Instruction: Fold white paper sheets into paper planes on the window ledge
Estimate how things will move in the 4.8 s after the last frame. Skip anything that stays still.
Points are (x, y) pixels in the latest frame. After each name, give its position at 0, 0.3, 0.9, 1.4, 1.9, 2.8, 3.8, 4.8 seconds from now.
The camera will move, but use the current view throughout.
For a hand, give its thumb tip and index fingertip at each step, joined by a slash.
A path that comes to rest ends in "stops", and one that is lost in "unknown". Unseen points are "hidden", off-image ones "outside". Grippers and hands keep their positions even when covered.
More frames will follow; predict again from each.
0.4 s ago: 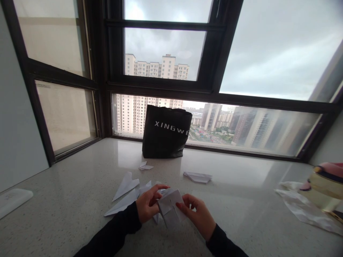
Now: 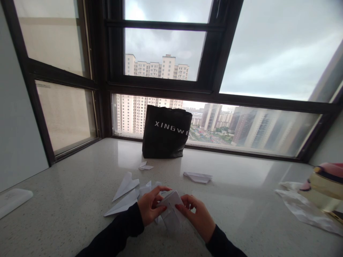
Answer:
square folded white paper: (171, 208) (173, 210) (201, 194) (203, 192) stops
white paper plane: (126, 186) (126, 186) (126, 186) (126, 186) (126, 181) (180, 204) (178, 208) (176, 207)
white paper plane: (146, 189) (146, 189) (146, 189) (146, 189) (146, 189) (154, 199) (167, 196) hidden
left hand: (168, 211)/(170, 193) (165, 211)/(173, 195) (161, 203)/(169, 191) (129, 180)/(132, 169) (124, 184)/(122, 184) (150, 188)/(150, 180) (161, 185)/(173, 202) (173, 220)/(178, 211)
right hand: (177, 205)/(178, 204) (178, 210)/(176, 204) (205, 193)/(209, 198) (209, 191)/(210, 193) (210, 186)/(212, 185) (179, 206)/(181, 207) (179, 204)/(178, 208) (176, 209)/(177, 193)

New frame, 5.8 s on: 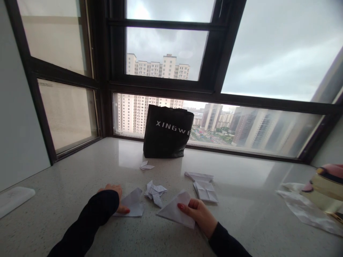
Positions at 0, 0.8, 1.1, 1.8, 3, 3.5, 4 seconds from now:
white paper plane: (177, 211) (178, 208) (180, 208) (177, 214) (216, 216) (218, 217) (223, 217)
white paper plane: (130, 204) (168, 199) (168, 199) hidden hidden hidden hidden
left hand: (129, 211)/(118, 198) (169, 204)/(170, 202) (169, 206)/(170, 200) (175, 230)/(180, 215) (171, 205)/(172, 201) (152, 187)/(155, 181) (154, 193)/(148, 181)
right hand: (181, 207)/(177, 211) (180, 207)/(179, 209) (183, 206)/(183, 207) (177, 212)/(179, 211) (216, 211)/(221, 217) (219, 214)/(229, 222) (225, 213)/(236, 213)

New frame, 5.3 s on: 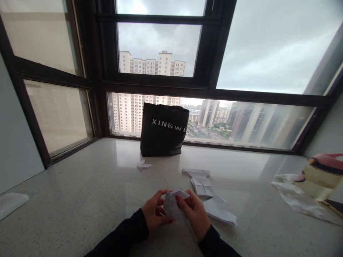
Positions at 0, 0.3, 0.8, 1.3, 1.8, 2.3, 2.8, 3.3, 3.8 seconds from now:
bunch of small folded papers: (175, 203) (174, 202) (174, 205) (175, 201) (173, 210) (180, 198) (178, 200) (176, 191) (178, 213)
small folded white paper: (144, 165) (144, 165) (144, 165) (144, 165) (145, 165) (166, 197) (168, 204) hidden hidden
left hand: (173, 224)/(171, 193) (166, 208)/(167, 200) (170, 213)/(173, 201) (169, 205)/(170, 187) (145, 164)/(137, 161) (172, 203)/(168, 197) (175, 213)/(175, 204) (172, 202)/(171, 195) (177, 216)/(175, 199)
right hand: (178, 197)/(183, 203) (177, 200)/(180, 205) (175, 200)/(177, 205) (174, 200)/(177, 205) (168, 212)/(169, 212) (174, 199)/(176, 203) (172, 204)/(176, 207) (176, 197)/(177, 190) (178, 215)/(176, 218)

